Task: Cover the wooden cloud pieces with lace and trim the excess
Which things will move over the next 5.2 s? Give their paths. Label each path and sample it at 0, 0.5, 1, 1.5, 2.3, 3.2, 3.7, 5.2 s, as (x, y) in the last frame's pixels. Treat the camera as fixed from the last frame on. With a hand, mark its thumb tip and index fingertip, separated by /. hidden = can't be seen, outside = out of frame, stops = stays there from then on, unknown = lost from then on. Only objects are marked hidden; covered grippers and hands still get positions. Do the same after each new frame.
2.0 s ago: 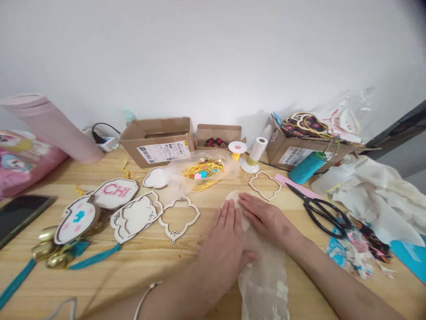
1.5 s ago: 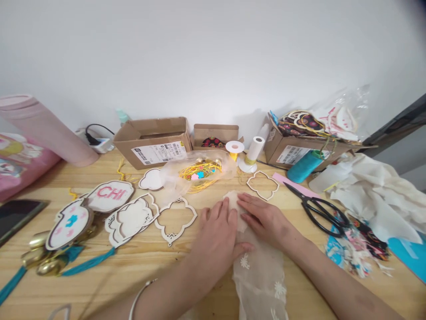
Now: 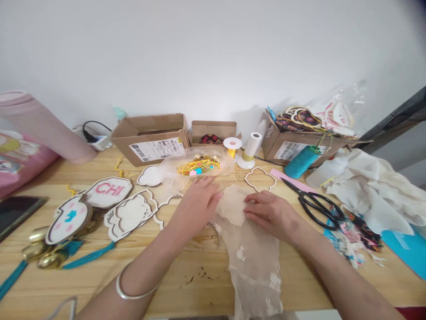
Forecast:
left hand: (219, 191)/(222, 189) (220, 197)/(223, 189) (223, 202)/(227, 195) (224, 206)/(226, 194) (222, 200)/(223, 191) (234, 214)/(229, 191) (228, 198)/(224, 191) (208, 178)/(211, 195)
right hand: (250, 213)/(245, 214) (250, 213)/(246, 214) (256, 200)/(251, 199) (251, 212)/(244, 208) (252, 208)/(246, 208) (251, 208)/(245, 210) (252, 209)/(244, 210) (267, 186)/(275, 204)

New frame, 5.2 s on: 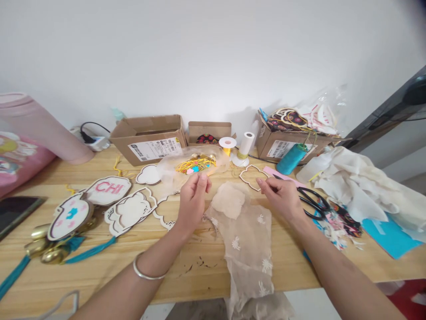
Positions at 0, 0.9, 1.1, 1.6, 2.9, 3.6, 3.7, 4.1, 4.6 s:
left hand: (204, 173)/(207, 190) (204, 174)/(207, 191) (205, 174)/(208, 191) (209, 176)/(212, 190) (219, 191)/(218, 191) (216, 193)/(213, 193) (216, 193)/(214, 194) stops
right hand: (259, 181)/(266, 197) (256, 182)/(266, 198) (255, 183)/(270, 198) (252, 187)/(270, 200) (247, 196)/(251, 196) (248, 189)/(248, 190) (248, 189)/(248, 191) (248, 189)/(248, 191) (251, 185)/(252, 188)

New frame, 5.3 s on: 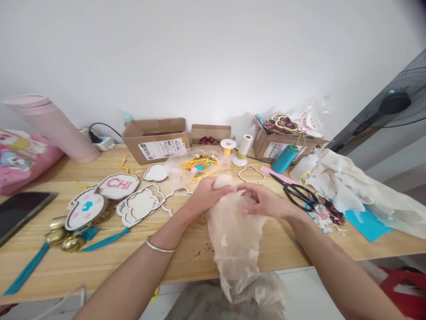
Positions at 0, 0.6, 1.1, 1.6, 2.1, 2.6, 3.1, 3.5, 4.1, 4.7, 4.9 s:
sheer cream lace fabric: (236, 237) (242, 229) (241, 229) (239, 228) (242, 231) (240, 229) (240, 231) (240, 231) (239, 228) (267, 219) (256, 231)
left hand: (234, 187)/(223, 194) (219, 180)/(207, 187) (209, 177)/(207, 177) (210, 176)/(209, 170) (236, 200)/(240, 193) (234, 209)/(235, 192) (237, 218)/(237, 195) (235, 217)/(235, 195) (232, 224)/(233, 193) (245, 220)/(233, 193) (239, 213)/(234, 197)
right hand: (245, 215)/(238, 202) (246, 193)/(251, 201) (247, 193)/(250, 199) (247, 192)/(250, 197) (246, 190)/(250, 197) (246, 190)/(250, 196) (245, 190)/(250, 196) (245, 189)/(249, 196) (236, 273)/(238, 250) (287, 221)/(279, 229) (260, 214)/(258, 217)

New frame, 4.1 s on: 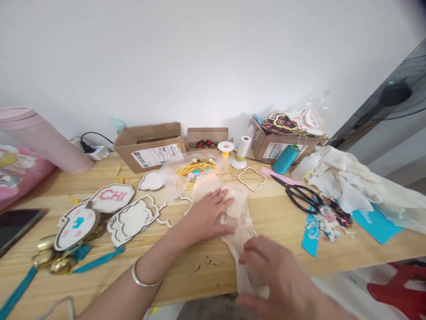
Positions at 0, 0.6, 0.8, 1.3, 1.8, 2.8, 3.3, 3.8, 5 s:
sheer cream lace fabric: (241, 236) (270, 225) (259, 240) (253, 242) (255, 242) (251, 242) (252, 238) (255, 237) (253, 233)
left hand: (233, 233)/(233, 199) (247, 228)/(233, 198) (240, 221)/(234, 203) (228, 225)/(223, 195) (242, 230)/(235, 202) (236, 223)/(225, 198) (237, 217)/(229, 193) (238, 221)/(231, 192) (224, 203)/(226, 191)
right hand: (239, 289)/(240, 263) (291, 229)/(283, 237) (261, 224)/(260, 226) (239, 216)/(236, 195) (239, 215)/(235, 193) (237, 213)/(233, 192) (241, 208)/(237, 190) (244, 209)/(240, 203) (255, 192)/(250, 187)

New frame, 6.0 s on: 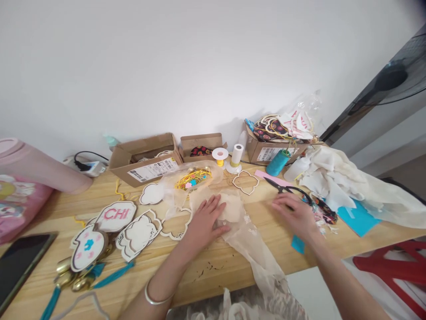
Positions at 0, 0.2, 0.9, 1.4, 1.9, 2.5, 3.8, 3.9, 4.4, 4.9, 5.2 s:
sheer cream lace fabric: (248, 242) (248, 238) (243, 237) (243, 237) (244, 237) (251, 241) (238, 252) (239, 250) (243, 263) stops
translucent white glue bottle: (296, 169) (296, 169) (296, 169) (296, 169) (296, 169) (296, 169) (296, 169) (296, 169) (296, 169) (321, 172) (274, 228)
left hand: (228, 228)/(226, 204) (227, 225)/(223, 200) (207, 204)/(212, 201) (193, 198)/(197, 196) (193, 201)/(192, 204) (224, 202)/(221, 204) (226, 215)/(222, 226) (226, 215)/(219, 227) (240, 247)/(229, 257) (239, 247)/(229, 259) (232, 242)/(227, 252)

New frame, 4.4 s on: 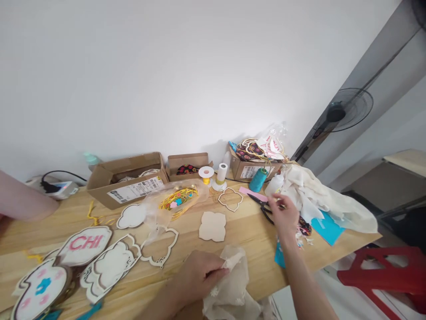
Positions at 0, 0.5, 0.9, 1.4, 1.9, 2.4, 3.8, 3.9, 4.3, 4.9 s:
translucent white glue bottle: (274, 185) (292, 188) (257, 243) (252, 215) (255, 207) (255, 207) (255, 207) (255, 206) (227, 205) (253, 203)
left hand: (227, 268)/(215, 282) (225, 268)/(215, 284) (218, 263)/(213, 274) (226, 275)/(224, 289) (203, 266)/(200, 275) (206, 261)/(205, 266) (212, 267)/(212, 276) (213, 266)/(212, 275) (211, 264)/(210, 271) (209, 264)/(208, 272)
right hand: (269, 198)/(269, 192) (287, 187)/(290, 180) (256, 239)/(249, 223) (249, 222)/(255, 205) (255, 220)/(271, 198) (244, 271)/(244, 271) (250, 220)/(261, 211) (250, 216)/(260, 209) (226, 215)/(228, 204) (254, 209)/(260, 200)

